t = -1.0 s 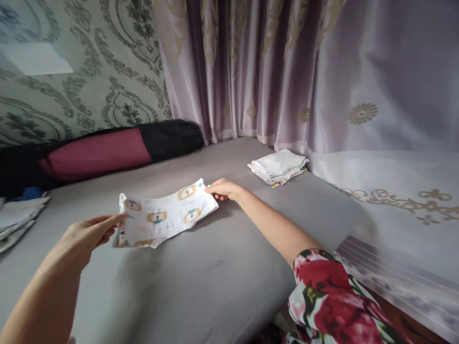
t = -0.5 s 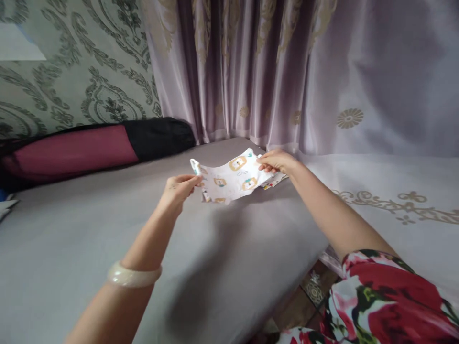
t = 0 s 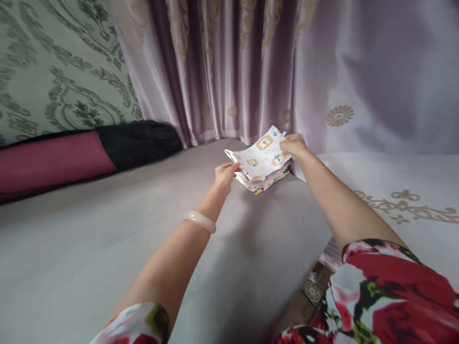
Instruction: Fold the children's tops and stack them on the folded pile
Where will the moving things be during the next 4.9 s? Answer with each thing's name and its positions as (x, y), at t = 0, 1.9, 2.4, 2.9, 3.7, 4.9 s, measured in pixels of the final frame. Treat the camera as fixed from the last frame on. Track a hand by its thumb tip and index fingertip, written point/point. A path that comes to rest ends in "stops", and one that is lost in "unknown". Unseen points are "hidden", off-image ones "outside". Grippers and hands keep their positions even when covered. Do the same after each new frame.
folded white top with lion print: (260, 159) (258, 168) (264, 164) stops
left hand: (240, 163)/(240, 167) (196, 203)/(193, 203) unknown

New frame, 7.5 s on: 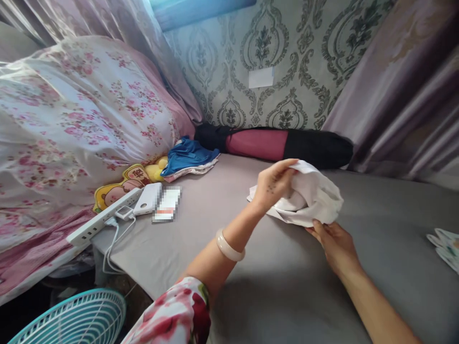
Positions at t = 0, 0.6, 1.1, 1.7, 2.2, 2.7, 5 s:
plain white long-sleeved child's top: (305, 198) (302, 211) (305, 217) (306, 221) (306, 214) (306, 205) (314, 178)
left hand: (294, 172)/(300, 163) (264, 181)/(265, 180) (274, 187)/(270, 193) (278, 194)/(274, 196) (254, 178)/(254, 175) (252, 149)/(249, 145) (267, 109)/(264, 112)

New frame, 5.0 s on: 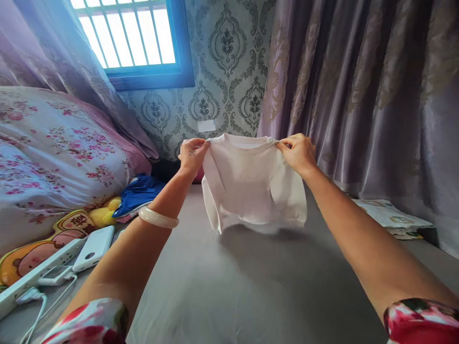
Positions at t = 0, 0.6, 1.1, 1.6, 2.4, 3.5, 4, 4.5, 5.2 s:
plain white long-sleeved child's top: (247, 182) (249, 182) (242, 195) (242, 242) (240, 244) (241, 241) (240, 237) stops
left hand: (210, 144)/(209, 146) (209, 151)/(212, 150) (183, 149)/(183, 145) (208, 187)/(210, 188) (215, 201)/(216, 200) (225, 198)/(223, 199) (215, 200)/(211, 207) (199, 221)/(193, 224) (182, 208)/(183, 207)
right hand: (274, 143)/(274, 147) (281, 143)/(275, 145) (300, 144)/(294, 146) (267, 186)/(267, 188) (257, 201)/(258, 203) (251, 200)/(250, 199) (265, 198)/(265, 204) (288, 230)/(288, 229) (308, 212)/(301, 210)

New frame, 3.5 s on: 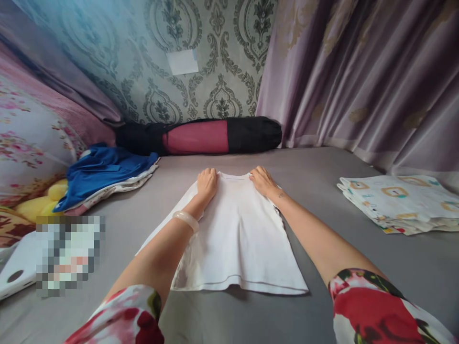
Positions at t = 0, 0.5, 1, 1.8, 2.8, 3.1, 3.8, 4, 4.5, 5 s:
left hand: (217, 176)/(215, 177) (203, 180)/(199, 189) (179, 214)/(173, 216) (158, 192)/(162, 190) unknown
right hand: (251, 177)/(250, 176) (270, 175)/(270, 183) (302, 222)/(300, 219) (328, 195)/(316, 191) (288, 256)/(305, 267) (291, 274)/(314, 281) (274, 235)/(265, 232) (244, 231)/(241, 214) (251, 226)/(263, 209) (247, 279)/(235, 251)

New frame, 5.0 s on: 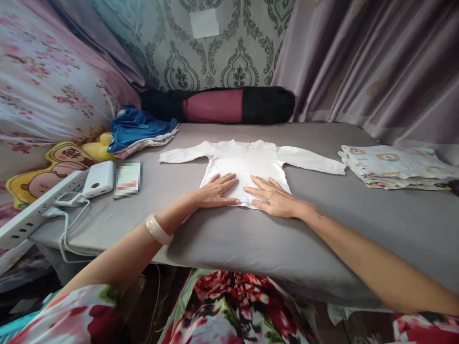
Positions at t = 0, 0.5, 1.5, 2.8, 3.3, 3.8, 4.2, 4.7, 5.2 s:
left hand: (240, 203)/(241, 181) (242, 171)/(243, 168) (233, 139)/(235, 143) (237, 141)/(237, 143) (234, 138)/(233, 138) (223, 140)/(222, 141) (223, 141)/(223, 141) (231, 142)/(228, 140) (277, 159)/(280, 156)
right hand: (252, 202)/(245, 189) (254, 172)/(250, 167) (260, 141)/(256, 142) (257, 142)/(257, 143) (253, 140)/(255, 138) (243, 143)/(246, 140) (250, 137)/(250, 136) (293, 158)/(291, 154) (296, 161)/(297, 155)

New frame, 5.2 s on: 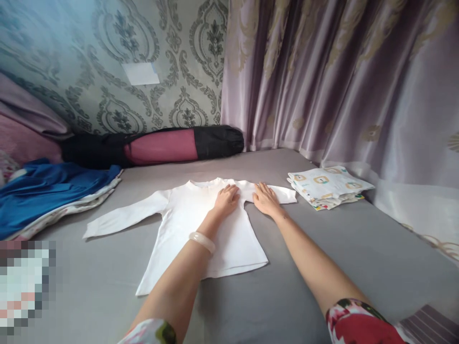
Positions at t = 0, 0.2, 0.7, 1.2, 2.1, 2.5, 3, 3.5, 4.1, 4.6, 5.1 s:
plain white long-sleeved child's top: (204, 227) (204, 227) (203, 228) (198, 225) (193, 222) (199, 220) (206, 218) (207, 223) (205, 225) stops
left hand: (237, 196)/(240, 190) (241, 197)/(239, 189) (240, 197)/(238, 188) (241, 197)/(239, 188) (241, 200)/(238, 186) (242, 197)/(239, 187) (245, 200)/(239, 185) (244, 200)/(239, 178) (194, 191)/(193, 186) (188, 187)/(193, 187) (192, 196)/(189, 184)
right hand: (255, 194)/(255, 186) (258, 193)/(258, 185) (283, 193)/(284, 191) (277, 179)/(279, 179) (251, 152)/(251, 154) (249, 153)/(251, 158) (249, 153)/(251, 160) (232, 159)/(233, 165) (216, 172)/(216, 176) (195, 184)/(202, 191) (197, 194)/(196, 196)

